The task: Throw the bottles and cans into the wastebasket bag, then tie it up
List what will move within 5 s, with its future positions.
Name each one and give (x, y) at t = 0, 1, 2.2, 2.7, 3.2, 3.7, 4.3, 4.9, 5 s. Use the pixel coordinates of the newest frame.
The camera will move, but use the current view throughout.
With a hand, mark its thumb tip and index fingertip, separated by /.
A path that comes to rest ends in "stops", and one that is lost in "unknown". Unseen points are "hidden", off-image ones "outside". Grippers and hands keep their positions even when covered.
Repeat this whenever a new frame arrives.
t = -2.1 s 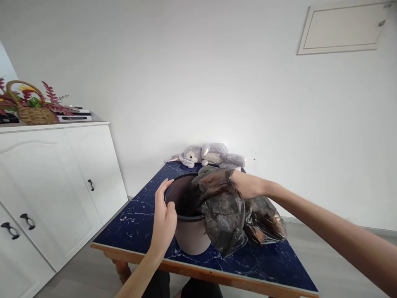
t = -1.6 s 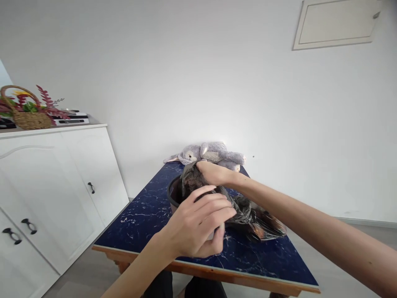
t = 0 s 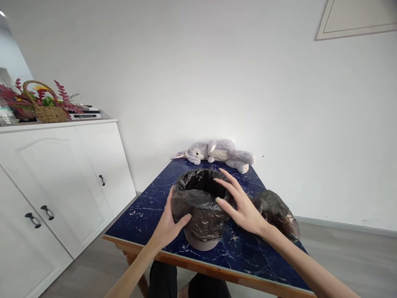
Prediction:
gray plastic wastebasket: (203, 225) (236, 180) (255, 183) stops
black bin liner: (202, 201) (236, 166) (257, 168) stops
black trash bag filled with bottles and cans: (276, 214) (276, 214) (276, 214) (276, 214) (276, 214) (276, 214) (276, 214) (266, 216) (266, 216)
left hand: (187, 212)/(174, 188) (176, 218)/(173, 211) (175, 219)/(173, 212) (172, 219)/(173, 216) (173, 219)/(174, 220) stops
right hand: (218, 198)/(215, 179) (238, 170)/(239, 165) (223, 235)/(220, 237) (223, 235)/(220, 238) (221, 232)/(219, 236) (221, 233)/(219, 237) (226, 230)/(222, 230) (231, 225)/(234, 214) (231, 225)/(234, 214)

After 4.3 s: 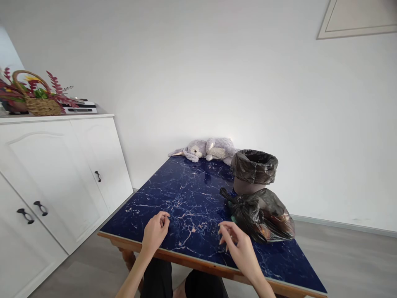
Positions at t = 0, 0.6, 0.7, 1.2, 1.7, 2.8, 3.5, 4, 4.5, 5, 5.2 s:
black trash bag filled with bottles and cans: (263, 215) (263, 213) (263, 213) (244, 218) (240, 221) (232, 223) (228, 223) (222, 222) (229, 215) (226, 219) (226, 226)
left hand: (167, 217)/(169, 218) (167, 217)/(168, 217) (167, 217)/(169, 217) (169, 217)/(171, 217) (216, 214)/(214, 211) (197, 212)/(196, 209) (184, 208)/(185, 212) (204, 216)/(205, 212) (193, 186)/(194, 188) (207, 227)/(217, 226) (204, 229)/(210, 227)
right hand: (222, 228)/(218, 227) (227, 222)/(231, 211) (227, 222)/(230, 211) (211, 238)/(208, 226) (228, 210)/(225, 209) (240, 196)/(240, 197) (246, 197)/(245, 197) (233, 217)/(232, 203) (207, 241)/(196, 218) (212, 259)/(216, 255) (218, 245)/(219, 233)

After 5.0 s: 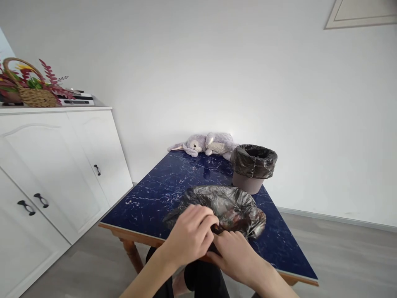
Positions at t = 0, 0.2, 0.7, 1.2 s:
black trash bag filled with bottles and cans: (225, 212) (224, 218) (223, 223) (220, 220)
left hand: (206, 219)/(215, 218) (202, 221)/(208, 220) (199, 224)/(198, 210) (192, 222)/(192, 212)
right hand: (210, 249)/(214, 245) (216, 236)/(217, 225) (235, 232)/(236, 211) (234, 228)/(237, 209)

